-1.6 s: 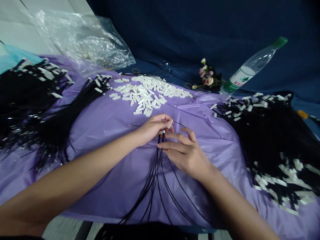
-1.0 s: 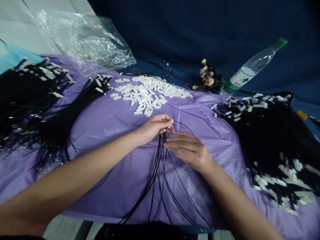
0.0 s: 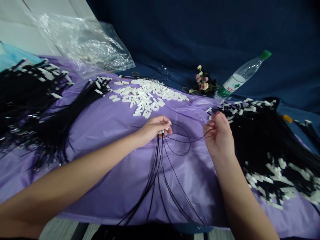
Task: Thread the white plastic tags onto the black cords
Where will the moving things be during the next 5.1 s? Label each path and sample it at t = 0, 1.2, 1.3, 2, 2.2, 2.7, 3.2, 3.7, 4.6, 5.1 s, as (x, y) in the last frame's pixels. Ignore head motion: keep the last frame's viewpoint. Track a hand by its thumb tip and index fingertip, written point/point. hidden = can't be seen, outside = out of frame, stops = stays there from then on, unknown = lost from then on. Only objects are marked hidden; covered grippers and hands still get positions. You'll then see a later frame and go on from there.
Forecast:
right hand: (215, 116)/(217, 116) (185, 132)/(191, 120) (185, 132)/(191, 120) (183, 132)/(188, 121) (183, 133)/(189, 120) (183, 130)/(183, 122) (182, 129)/(181, 120) (170, 155)/(162, 155) (172, 153)/(162, 146) (164, 154)/(159, 156)

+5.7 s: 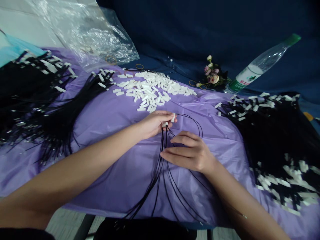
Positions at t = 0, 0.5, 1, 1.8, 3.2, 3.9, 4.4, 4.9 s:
left hand: (176, 116)/(175, 117) (176, 116)/(176, 118) (176, 117)/(175, 118) (179, 118)/(179, 120) (181, 124)/(181, 126) stops
right hand: (169, 154)/(164, 155) (194, 128)/(207, 116) (249, 108)/(250, 110) (196, 126)/(203, 116) (187, 131)/(181, 123) (169, 153)/(162, 154) (172, 157)/(165, 157) (189, 144)/(184, 143)

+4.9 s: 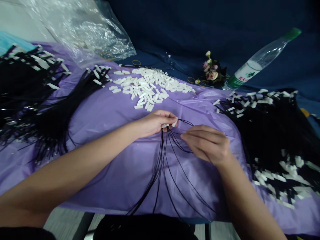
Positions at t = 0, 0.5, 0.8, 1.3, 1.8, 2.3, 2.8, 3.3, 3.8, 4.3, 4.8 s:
left hand: (179, 120)/(178, 122) (178, 121)/(178, 123) (179, 121)/(178, 122) (176, 116)/(175, 117) (176, 115)/(173, 115) (176, 115)/(174, 113) (177, 117)/(176, 116) (178, 117)/(177, 116) (179, 119)/(178, 118) (181, 125)/(182, 125) (181, 127)/(181, 127)
right hand: (187, 142)/(182, 140) (242, 109)/(250, 102) (208, 117)/(219, 106) (195, 126)/(202, 117) (193, 127)/(199, 120) (191, 128)/(198, 121) (192, 126)/(196, 121) (192, 127)/(201, 118) (192, 128)/(198, 117) (189, 127)/(186, 121) (185, 127)/(187, 125)

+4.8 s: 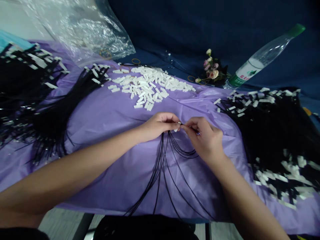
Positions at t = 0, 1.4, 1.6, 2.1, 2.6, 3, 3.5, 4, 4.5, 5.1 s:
left hand: (181, 127)/(181, 126) (176, 117)/(176, 118) (179, 118)/(177, 119) (180, 120)/(179, 122) (180, 121)/(179, 122) (179, 121)/(179, 123) (180, 120)/(178, 123) (181, 121)/(179, 123) stops
right hand: (185, 127)/(187, 125) (246, 106)/(225, 104) (210, 119)/(196, 118) (183, 128)/(184, 134) (183, 126)/(183, 134) (182, 126)/(182, 136) (184, 127)/(189, 132) (182, 126)/(186, 132) (184, 125)/(185, 137) (186, 127)/(186, 129)

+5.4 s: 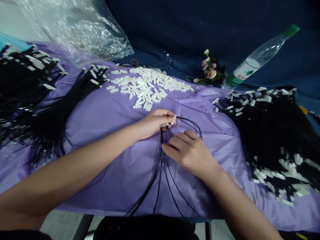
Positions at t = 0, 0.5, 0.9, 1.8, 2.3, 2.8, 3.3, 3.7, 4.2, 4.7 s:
bundle of black cords with white tags: (163, 150) (163, 149) (163, 149) (163, 151) (164, 150) (164, 150) (164, 151) (164, 151) (165, 147) (168, 140)
left hand: (177, 118)/(177, 119) (177, 118)/(176, 119) (176, 118)/(174, 120) (178, 120)/(177, 121) (179, 121)/(178, 120) (179, 121)/(178, 120) (180, 122)/(179, 121) (180, 121)/(179, 121) (175, 114)/(173, 114) (174, 113)/(172, 112)
right hand: (171, 145)/(167, 147) (195, 127)/(185, 126) (294, 103)/(255, 113) (183, 121)/(183, 138) (183, 120)/(187, 138) (183, 120)/(186, 138) (182, 117)/(186, 135) (182, 118)/(183, 134) (169, 153)/(171, 159) (168, 144)/(175, 151)

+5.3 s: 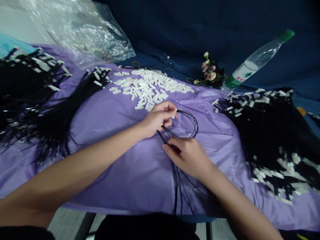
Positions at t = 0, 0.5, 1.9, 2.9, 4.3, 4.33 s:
bundle of black cords with white tags: (171, 137) (170, 136) (183, 125) (178, 130) (180, 128) (180, 128)
left hand: (177, 112)/(176, 112) (175, 109)/(173, 111) (176, 119)/(177, 113) (173, 107)/(168, 98) (176, 105)/(173, 99) (176, 105)/(173, 99)
right hand: (167, 147)/(172, 154) (166, 147)/(171, 155) (179, 133)/(178, 137) (173, 138)/(170, 140) (175, 135)/(175, 139) (174, 135)/(174, 138)

